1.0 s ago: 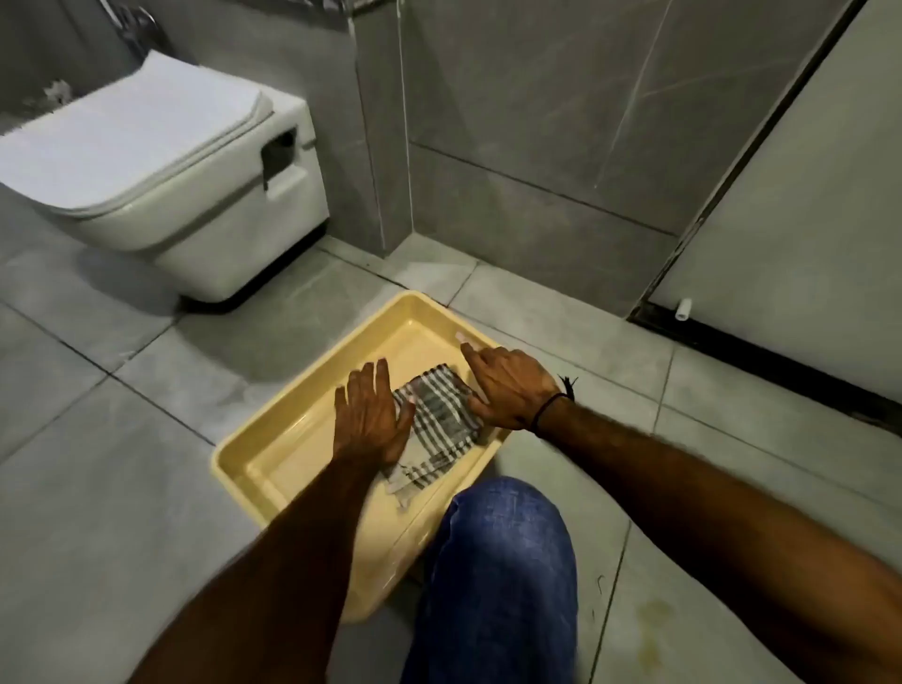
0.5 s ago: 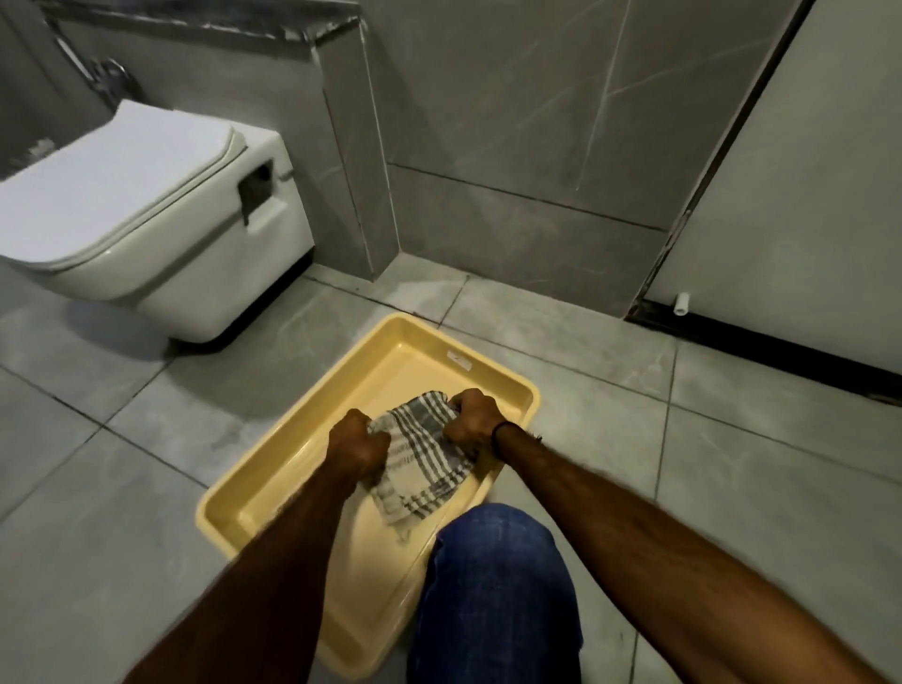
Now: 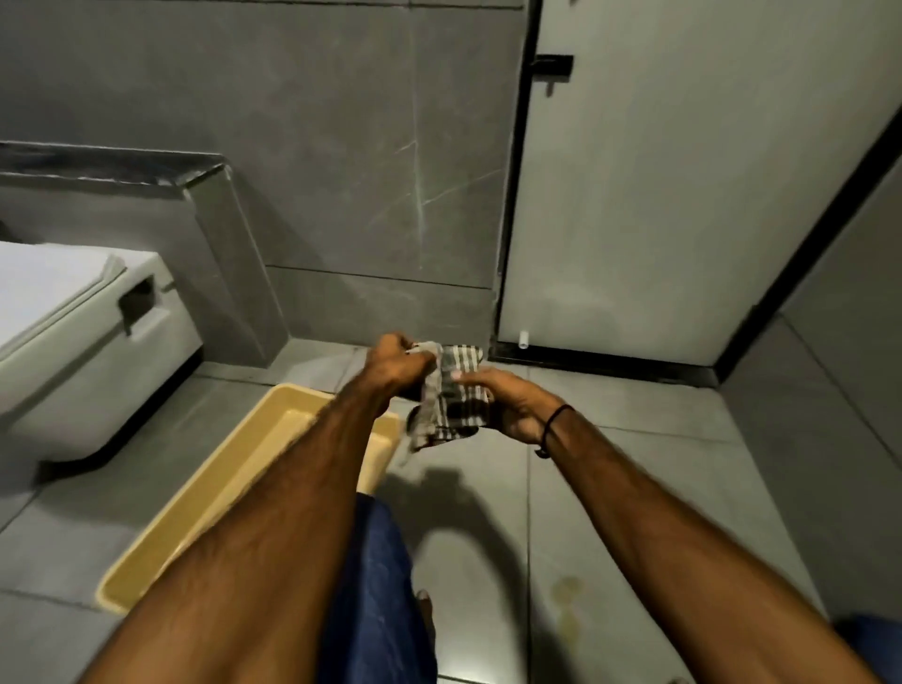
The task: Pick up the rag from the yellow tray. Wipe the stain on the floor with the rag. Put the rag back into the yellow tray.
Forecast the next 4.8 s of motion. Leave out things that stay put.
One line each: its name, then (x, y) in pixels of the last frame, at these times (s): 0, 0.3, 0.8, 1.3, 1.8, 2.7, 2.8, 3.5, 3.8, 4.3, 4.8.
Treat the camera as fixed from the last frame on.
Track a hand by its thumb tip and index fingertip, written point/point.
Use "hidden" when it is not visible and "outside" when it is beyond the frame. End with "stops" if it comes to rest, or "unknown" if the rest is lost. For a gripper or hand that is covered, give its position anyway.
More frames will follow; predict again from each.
checkered rag: (448, 394) (561, 465) (582, 526) (541, 567) (560, 586) (643, 583) (624, 564) (564, 537) (568, 597) (543, 521) (433, 388)
left hand: (437, 354)/(428, 358) (508, 394)/(497, 395) (492, 526)/(480, 492) (490, 556)/(469, 522) (498, 559)/(471, 520) (498, 565)/(468, 523) (498, 565)/(468, 524) (496, 566)/(469, 521) (497, 568)/(470, 519) (522, 494)/(523, 505) (446, 382)/(444, 381)
right hand: (451, 386)/(445, 382) (559, 458)/(559, 459) (578, 538)/(586, 525) (528, 597)/(514, 573) (526, 618)/(533, 578) (593, 583)/(619, 565) (576, 569)/(603, 549) (545, 567)/(541, 531) (563, 627)/(541, 584) (545, 505)/(541, 499) (437, 356)/(429, 369)

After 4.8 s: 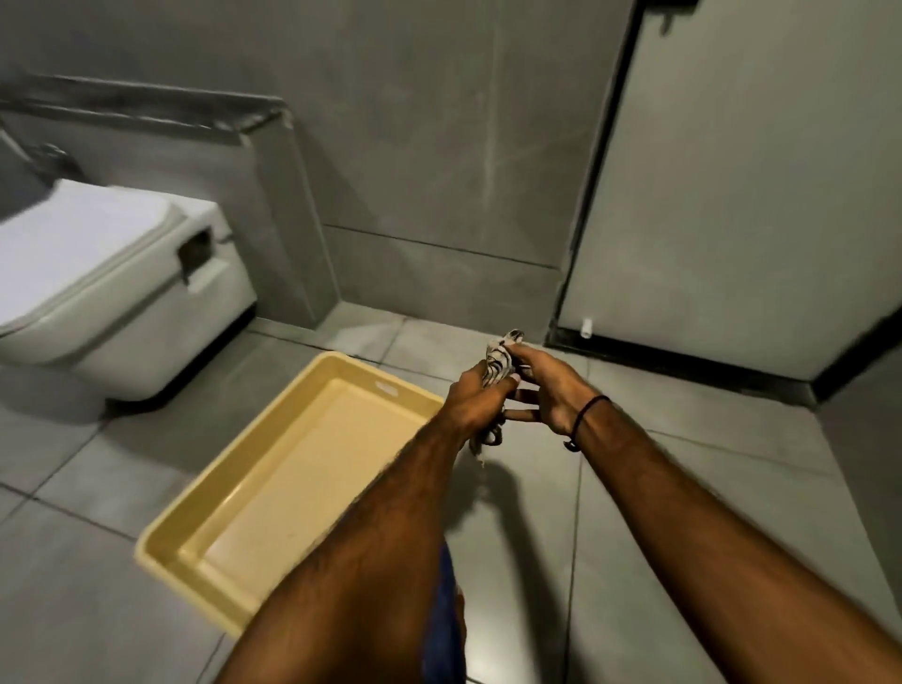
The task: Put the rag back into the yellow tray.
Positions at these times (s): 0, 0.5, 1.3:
checkered rag: (496, 381) (356, 430) (343, 481)
left hand: (513, 377)/(509, 373) (347, 398)/(355, 401) (315, 506)/(298, 502)
right hand: (505, 345)/(493, 358) (359, 392)/(353, 399) (375, 416)/(371, 411)

